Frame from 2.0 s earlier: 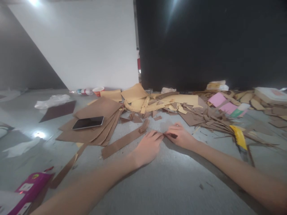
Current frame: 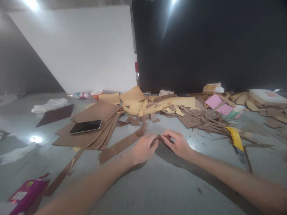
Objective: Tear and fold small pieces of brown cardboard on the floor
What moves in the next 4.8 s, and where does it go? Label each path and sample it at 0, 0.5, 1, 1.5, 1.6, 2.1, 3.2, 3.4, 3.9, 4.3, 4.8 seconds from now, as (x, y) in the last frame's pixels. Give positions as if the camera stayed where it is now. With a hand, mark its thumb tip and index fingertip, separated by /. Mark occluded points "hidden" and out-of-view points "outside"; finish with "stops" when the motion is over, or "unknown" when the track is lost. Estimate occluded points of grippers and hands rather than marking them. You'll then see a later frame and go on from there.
tiny brown cardboard piece: (160, 138) (159, 139) (160, 138) (159, 136) (159, 136) (158, 135) (157, 134) (156, 134) (155, 132) (155, 132) (159, 137)
left hand: (157, 140)/(157, 145) (160, 141)/(156, 148) (160, 141)/(158, 146) (159, 139)/(156, 144) (159, 139)/(156, 145) (157, 137)/(156, 143) (156, 132)/(156, 134) (156, 133)/(156, 133) (154, 131)/(154, 133) (154, 131)/(154, 134) (158, 137)/(158, 140)
right hand: (162, 137)/(163, 141) (161, 140)/(165, 145) (160, 140)/(166, 149) (161, 138)/(164, 144) (161, 138)/(164, 144) (161, 138)/(161, 137) (161, 140)/(154, 137) (160, 141)/(154, 138) (164, 136)/(160, 137) (163, 136)/(160, 138) (160, 139)/(164, 145)

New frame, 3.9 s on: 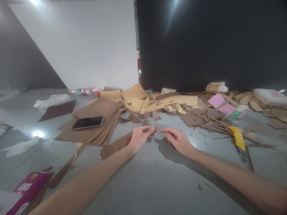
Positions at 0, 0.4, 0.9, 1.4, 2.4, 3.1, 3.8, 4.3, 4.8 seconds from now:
tiny brown cardboard piece: (157, 130) (157, 130) (160, 134) (161, 136) (161, 136) hidden hidden hidden hidden
short narrow brown cardboard strip: (145, 123) (145, 123) (145, 123) (145, 123) (145, 123) (146, 126) (158, 134) (157, 131) (158, 131)
left hand: (156, 129)/(155, 130) (156, 129)/(156, 131) (160, 134)/(159, 138) (160, 134)/(160, 138) (161, 138)/(159, 145) (147, 131)/(150, 122) (156, 136)/(158, 133) stops
right hand: (166, 134)/(161, 135) (165, 133)/(162, 135) (161, 137)/(166, 142) (162, 136)/(166, 142) (163, 136)/(166, 141) (166, 130)/(165, 134) (167, 127)/(167, 130) stops

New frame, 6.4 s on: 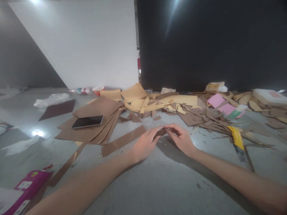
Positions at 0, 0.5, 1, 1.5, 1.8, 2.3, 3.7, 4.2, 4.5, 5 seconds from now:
right hand: (167, 130)/(164, 129) (167, 130)/(166, 127) (166, 131)/(164, 131) (166, 131)/(164, 132) (165, 131)/(163, 132) (165, 132)/(163, 132) (165, 132)/(164, 133) (163, 132)/(162, 135) (165, 130)/(164, 133) (164, 131)/(164, 132)

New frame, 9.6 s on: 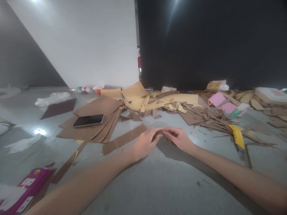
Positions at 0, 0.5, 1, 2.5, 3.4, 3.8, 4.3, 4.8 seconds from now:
short narrow brown cardboard strip: (158, 133) (157, 133) (158, 133) (157, 132) (158, 132) (158, 131) (167, 119) (163, 116)
left hand: (160, 135)/(162, 131) (160, 135)/(162, 130) (160, 135)/(161, 130) (160, 134)/(161, 130) (147, 125)/(150, 117) (141, 126)/(145, 121) (147, 127)/(148, 125) (146, 128)/(150, 124)
right hand: (164, 132)/(162, 136) (163, 133)/(163, 136) (164, 132)/(163, 135) (164, 133)/(161, 134) (166, 127)/(166, 131) (166, 126)/(166, 130) (174, 120)/(175, 122) (173, 123)/(174, 120)

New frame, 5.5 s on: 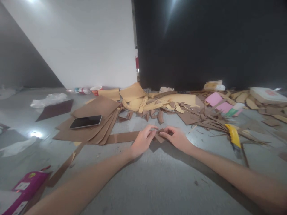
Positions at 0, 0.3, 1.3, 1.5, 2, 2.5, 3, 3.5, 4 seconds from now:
long wide brown cardboard strip: (129, 137) (130, 136) (118, 145) stops
small rectangular brown cardboard piece: (160, 136) (160, 135) (164, 126) (162, 127) (160, 134) (159, 137) (160, 137) (157, 131) (156, 133)
left hand: (157, 130)/(158, 130) (159, 135)/(160, 131) (144, 121)/(138, 118) (147, 121)/(147, 122) (160, 134)/(156, 141) (157, 130)/(155, 141) (158, 130)/(154, 141) (154, 126)/(153, 135) (156, 128)/(153, 138)
right hand: (160, 132)/(167, 137) (162, 131)/(167, 137) (167, 123)/(168, 133) (165, 126)/(167, 135) (163, 129)/(167, 139) (161, 132)/(167, 141) (163, 132)/(169, 142) (164, 133)/(160, 127) (160, 136)/(156, 136)

